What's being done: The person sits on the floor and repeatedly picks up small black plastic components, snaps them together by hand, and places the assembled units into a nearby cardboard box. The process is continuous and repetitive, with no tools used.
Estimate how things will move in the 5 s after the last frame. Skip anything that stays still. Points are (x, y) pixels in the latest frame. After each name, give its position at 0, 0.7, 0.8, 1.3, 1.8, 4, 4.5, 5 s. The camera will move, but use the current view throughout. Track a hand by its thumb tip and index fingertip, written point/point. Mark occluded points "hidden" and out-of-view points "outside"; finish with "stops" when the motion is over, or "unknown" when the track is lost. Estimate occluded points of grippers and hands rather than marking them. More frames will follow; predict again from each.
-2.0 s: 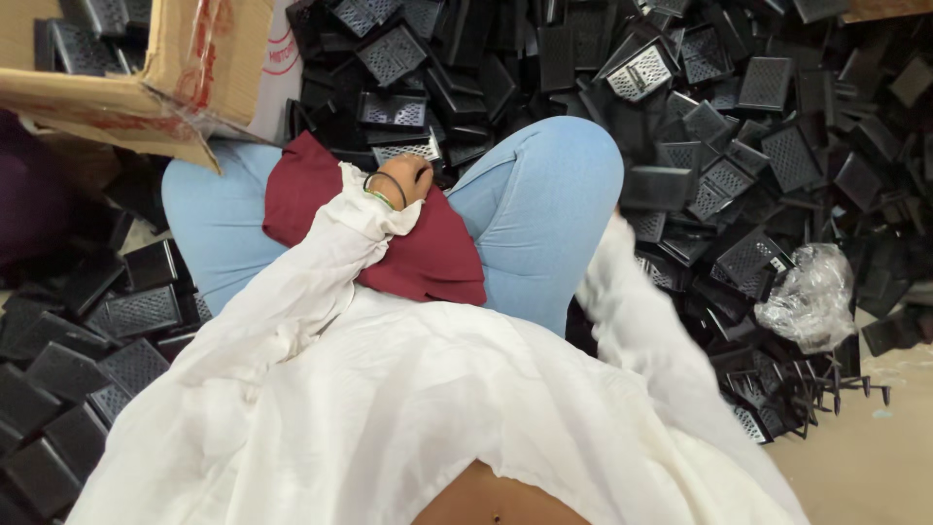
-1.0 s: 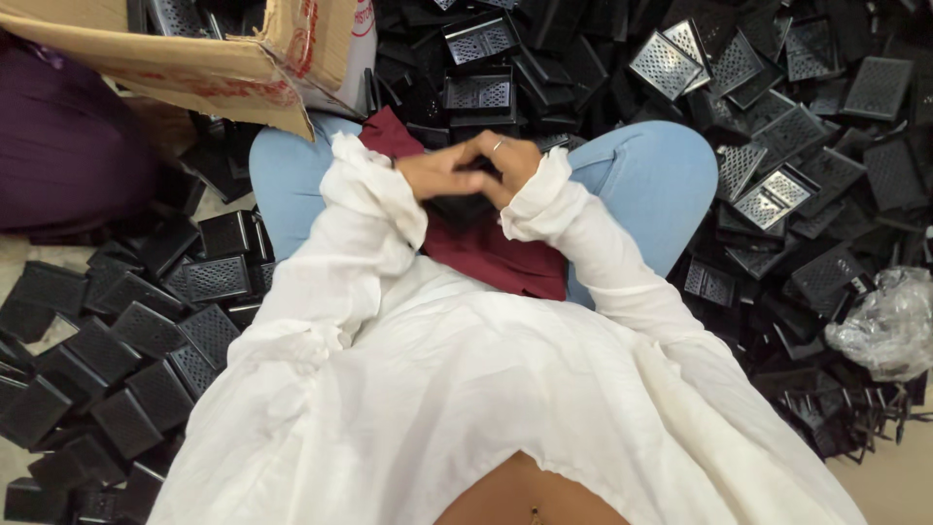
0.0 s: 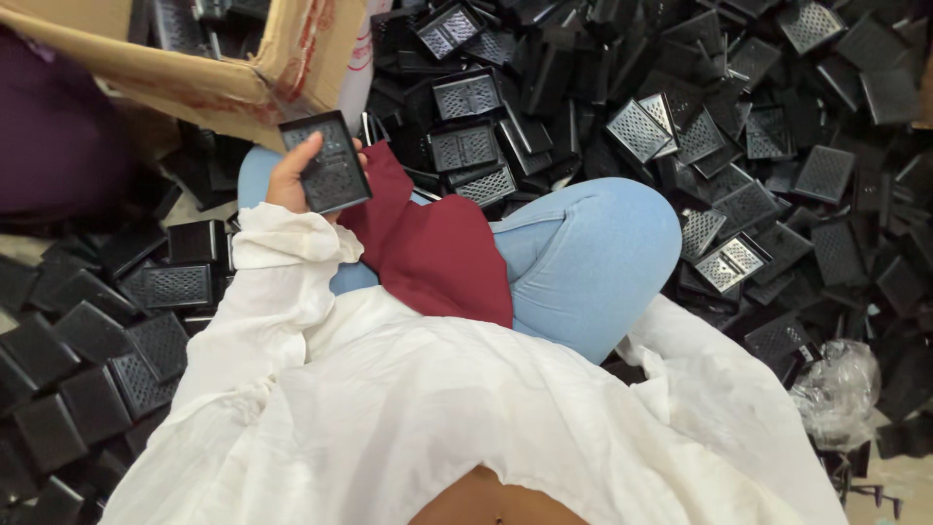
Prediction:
black plastic grater case: (327, 162) (358, 166) (372, 170) (387, 170) (408, 172) hidden hidden hidden
black plastic cover: hidden hidden hidden hidden hidden hidden (407, 152) (435, 164)
black perforated grater piece: (464, 147) (464, 147) (464, 147) (464, 147) (464, 147) (464, 147) (508, 151) (510, 132)
left hand: (316, 136)/(351, 143) (353, 141)/(380, 147) (362, 145)/(383, 140) (377, 142)/(390, 121) (393, 139)/(408, 119) unknown
right hand: (543, 260)/(555, 234) (568, 279)/(579, 255) (571, 272)/(581, 248) (649, 213)/(659, 187) (631, 94)/(652, 64) (510, 161)/(512, 157) (503, 158)/(501, 129) (517, 173)/(525, 147)

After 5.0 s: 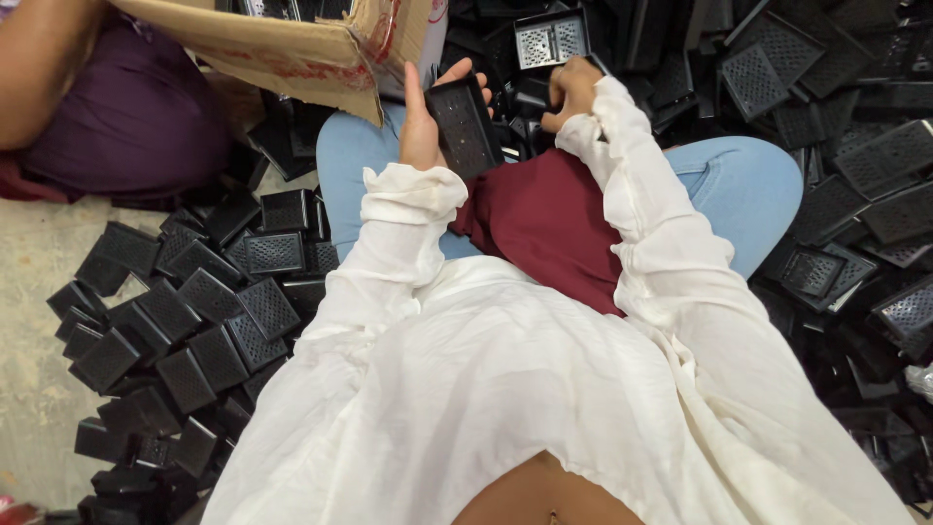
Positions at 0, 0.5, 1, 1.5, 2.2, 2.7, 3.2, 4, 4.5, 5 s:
black plastic cover: (464, 128) (462, 153) (505, 180) (514, 152) hidden hidden hidden hidden hidden hidden
black perforated grater piece: (539, 94) (543, 78) (543, 159) (520, 184) (517, 152) hidden hidden hidden hidden hidden
black plastic cover: hidden hidden hidden hidden hidden (594, 54) (625, 39) (428, 148) (527, 145) (528, 149)
black perforated grater piece: hidden hidden hidden hidden hidden (549, 123) (549, 123) (521, 82) (517, 146) (516, 151)
left hand: (403, 70)/(464, 62) (458, 99)/(476, 111) (468, 111)/(516, 94) (464, 116)/(507, 88) (520, 130)/(490, 92) unknown
right hand: (551, 131)/(560, 104) (555, 104)/(557, 85) (529, 169)/(548, 128) (509, 201)/(525, 150) (545, 163)/(549, 139) (578, 77)/(603, 43) (609, 59)/(627, 47) (513, 120)/(530, 72) (521, 187)/(539, 137) (521, 188)/(538, 136)

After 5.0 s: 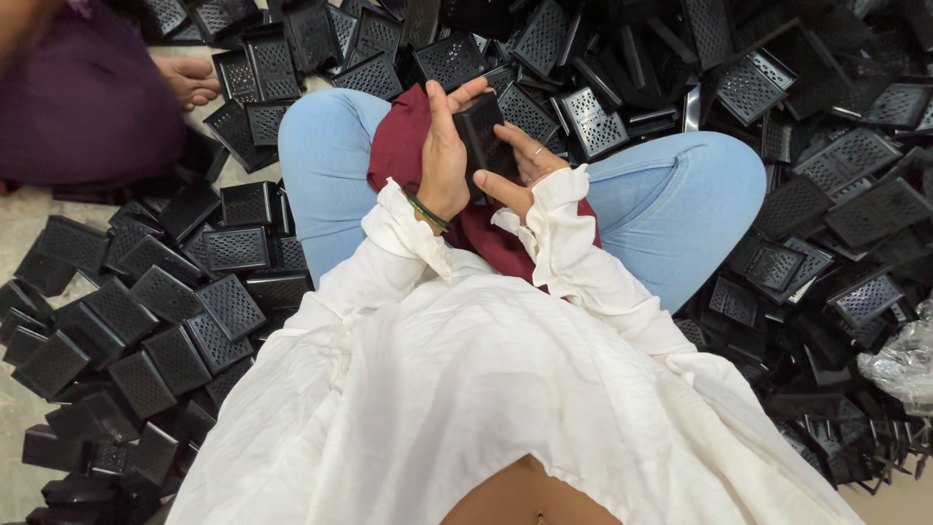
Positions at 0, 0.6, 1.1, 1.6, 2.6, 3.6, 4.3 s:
black perforated grater piece: (478, 143) (514, 99) (535, 100) hidden hidden hidden hidden
black plastic cover: hidden hidden hidden hidden (581, 95) (476, 128) (481, 143)
black perforated grater piece: hidden hidden hidden hidden (665, 76) (487, 141) (490, 144)
left hand: (428, 93)/(481, 86) (509, 144)/(502, 114) (510, 140)/(507, 111) outside (580, 103)/(588, 68) (435, 92)/(465, 72) (443, 99)/(484, 82)
right hand: (482, 181)/(498, 129) (539, 136)/(528, 117) (566, 82)/(573, 53) (548, 50)/(579, 35) (647, 90)/(685, 67) (471, 172)/(496, 132) (481, 172)/(499, 128)

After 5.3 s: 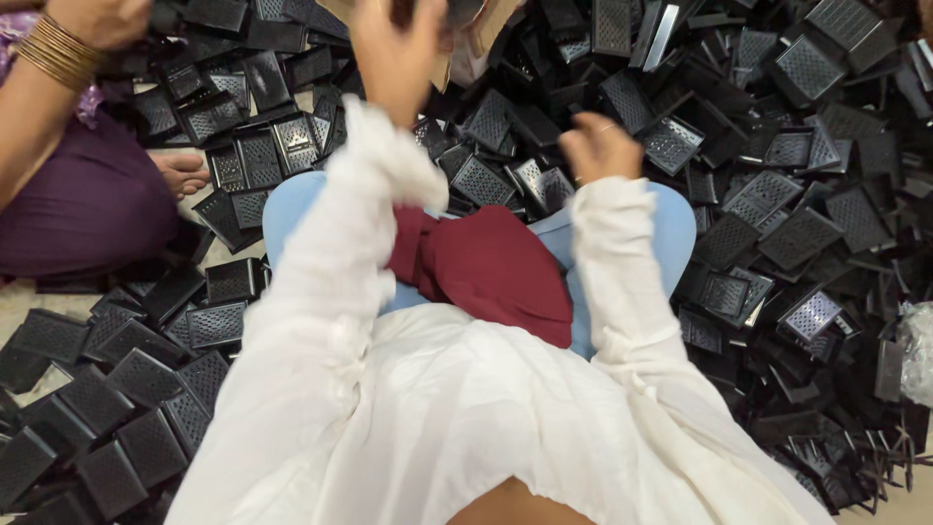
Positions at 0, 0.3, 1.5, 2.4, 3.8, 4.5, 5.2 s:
black plastic cover: hidden hidden (571, 74) (463, 179) hidden hidden hidden
black perforated grater piece: hidden hidden (634, 112) (470, 183) hidden hidden hidden
black perforated grater piece: hidden hidden hidden hidden hidden (747, 169) (818, 153)
left hand: (442, 33)/outside (427, 18)/outside (572, 87)/(571, 65) (425, 143)/(451, 134) outside (597, 135)/(607, 113) (616, 112)/(611, 86)
right hand: (567, 139)/(577, 118) (569, 125)/(585, 112) (611, 128)/(636, 115) (459, 215)/(466, 179) (624, 88)/(658, 55) (761, 167)/(771, 150) (772, 164)/(784, 148)

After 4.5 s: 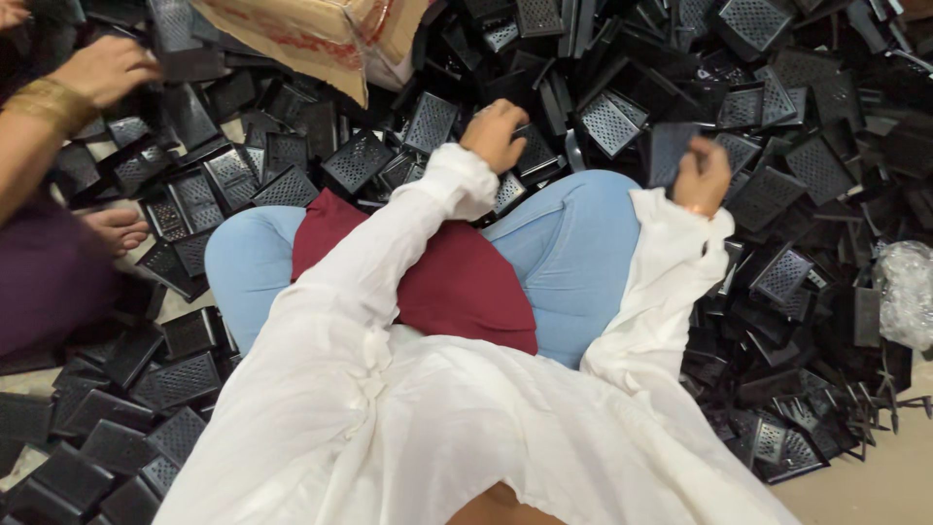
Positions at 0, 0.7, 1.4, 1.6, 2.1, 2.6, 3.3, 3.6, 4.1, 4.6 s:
black perforated grater piece: (672, 153) (729, 135) (505, 106) (521, 125) (599, 131) (620, 174) (417, 200) (408, 203) (418, 196) hidden
black perforated grater piece: hidden (537, 96) (448, 153) (419, 148) (473, 177) hidden hidden hidden hidden hidden
black plastic cover: hidden hidden hidden hidden hidden (419, 153) (377, 195) (416, 201) hidden hidden
left hand: (523, 141)/(528, 118) (531, 122)/(521, 97) (440, 116)/(434, 118) (401, 113)/(401, 110) (436, 139)/(429, 112) (415, 148)/(398, 142) (319, 173)/(360, 137) (354, 184)/(396, 150) (405, 177)/(402, 151) (356, 82)/(337, 60)
right hand: (685, 150)/(692, 132) (689, 151)/(697, 134) (495, 143)/(498, 138) (517, 139)/(513, 125) (601, 132)/(609, 105) (589, 193)/(638, 170) (415, 241)/(419, 192) (412, 246)/(418, 192) (452, 217)/(444, 193) (518, 150)/(531, 123)

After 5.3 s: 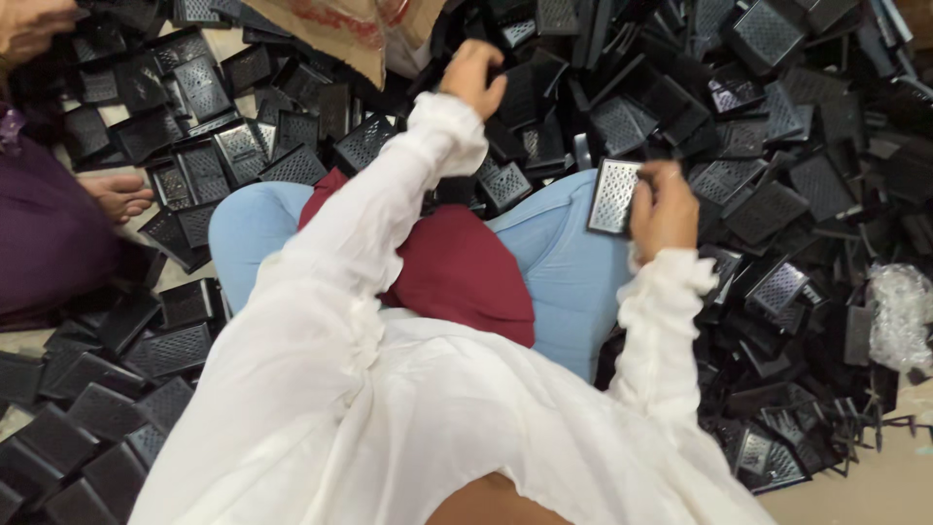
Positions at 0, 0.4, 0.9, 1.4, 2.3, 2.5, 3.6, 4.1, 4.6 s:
black perforated grater piece: (617, 197) (605, 196) (503, 140) (394, 213) (397, 212) (405, 219) (434, 189) hidden hidden
black plastic cover: hidden hidden (459, 157) (370, 209) (405, 210) (413, 217) hidden hidden hidden
black plastic cover: hidden hidden hidden hidden hidden hidden hidden (481, 58) (490, 183)
left hand: (506, 73)/(500, 55) (523, 44)/(520, 9) (429, 148)/(429, 118) (326, 168)/(359, 159) (345, 173)/(383, 156) (370, 190)/(396, 176) (433, 205)/(429, 173) outside (479, 12)/(437, 14)
right hand: (639, 184)/(645, 172) (572, 218)/(615, 187) (518, 162)/(505, 137) (397, 251)/(395, 204) (407, 247)/(409, 198) (410, 254)/(411, 203) (448, 159)/(443, 140) (471, 86)/(477, 71) (520, 175)/(519, 146)

